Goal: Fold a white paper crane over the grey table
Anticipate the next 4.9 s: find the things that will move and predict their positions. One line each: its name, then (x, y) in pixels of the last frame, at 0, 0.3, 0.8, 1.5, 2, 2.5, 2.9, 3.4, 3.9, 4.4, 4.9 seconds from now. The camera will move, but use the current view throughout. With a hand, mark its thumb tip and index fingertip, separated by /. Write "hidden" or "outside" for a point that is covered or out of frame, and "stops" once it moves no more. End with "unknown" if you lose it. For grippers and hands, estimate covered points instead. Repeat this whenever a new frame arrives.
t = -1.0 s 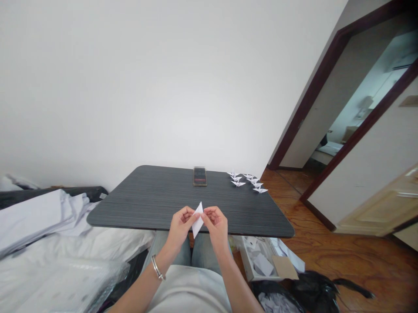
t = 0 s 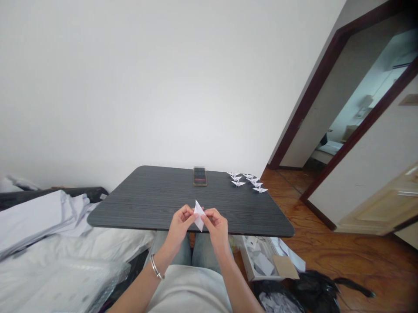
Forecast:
left hand: (200, 214)/(193, 218) (201, 215)/(195, 218) (200, 216)/(193, 214) (199, 211)/(199, 213) (197, 208)/(195, 208) (196, 207)/(191, 204) (194, 205)/(190, 200) (196, 207)/(192, 201) (199, 217)/(198, 210) (199, 216)/(200, 213) (200, 216)/(200, 214)
right hand: (203, 215)/(201, 217) (204, 215)/(203, 218) (205, 215)/(208, 212) (202, 215)/(203, 221) (202, 216)/(201, 221) (201, 216)/(201, 221) (198, 218)/(199, 224) (198, 217)/(199, 219) (208, 214)/(210, 213) (210, 213)/(207, 211) (205, 216)/(206, 211)

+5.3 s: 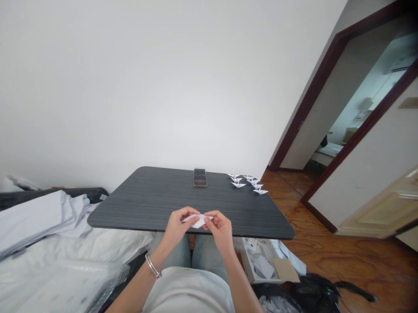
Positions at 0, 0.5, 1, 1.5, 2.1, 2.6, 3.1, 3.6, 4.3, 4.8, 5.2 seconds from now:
left hand: (199, 218)/(200, 217) (201, 221)/(202, 221) (200, 221)/(201, 221) (198, 220)/(201, 221) (201, 224)/(202, 219) (198, 220)/(199, 212) (200, 218)/(200, 205) (201, 217)/(199, 202) (200, 213)/(198, 213) stops

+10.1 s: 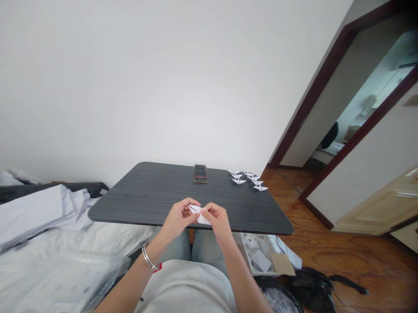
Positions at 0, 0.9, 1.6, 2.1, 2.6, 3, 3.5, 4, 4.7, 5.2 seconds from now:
partly folded white paper crane: (201, 214) (199, 211) (195, 211) (195, 211) (199, 206) (198, 205) (199, 206) (198, 207) (197, 205) (195, 206)
left hand: (201, 216)/(200, 207) (198, 209)/(195, 201) (196, 205)/(193, 197) (197, 204)/(194, 197) (198, 213)/(200, 209) (197, 210)/(199, 211) (198, 214)/(201, 211) (197, 214)/(199, 215) (199, 211)/(199, 213) (198, 211)/(196, 217)
right hand: (202, 210)/(204, 215) (204, 212)/(206, 219) (205, 215)/(205, 222) (203, 214)/(203, 210) (206, 210)/(206, 209) (201, 214)/(203, 212) (202, 214)/(203, 215) (203, 217)/(201, 220) (203, 214)/(205, 215) (200, 218)/(203, 219)

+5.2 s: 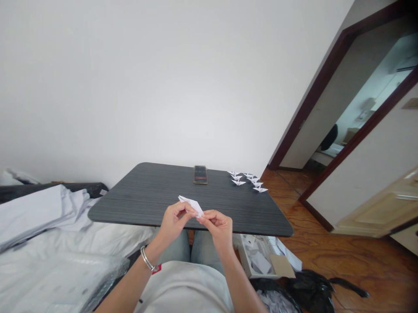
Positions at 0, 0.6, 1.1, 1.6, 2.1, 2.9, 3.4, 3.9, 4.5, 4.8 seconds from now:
left hand: (197, 212)/(196, 217) (198, 212)/(195, 217) (196, 209)/(194, 213) (197, 209)/(194, 213) (196, 208)/(193, 212) (197, 209)/(193, 211) (195, 207)/(193, 210) (195, 209)/(193, 212) (195, 206)/(193, 209) (195, 207)/(193, 208)
right hand: (200, 219)/(203, 219) (201, 214)/(201, 216) (207, 208)/(203, 209) (200, 211)/(199, 216) (202, 211)/(201, 217) (200, 212)/(200, 212) (201, 211)/(201, 217) (202, 211)/(201, 218) stops

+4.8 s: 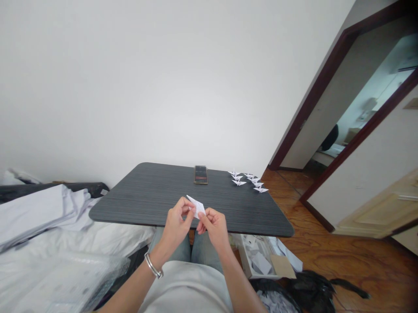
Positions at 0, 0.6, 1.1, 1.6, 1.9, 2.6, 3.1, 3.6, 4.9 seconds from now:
right hand: (199, 212)/(200, 222) (197, 215)/(200, 226) (197, 218)/(197, 225) (198, 216)/(201, 224) (198, 217)/(200, 225) (197, 217)/(200, 225) (201, 219)/(198, 225) (201, 218)/(202, 212) (200, 216)/(201, 217)

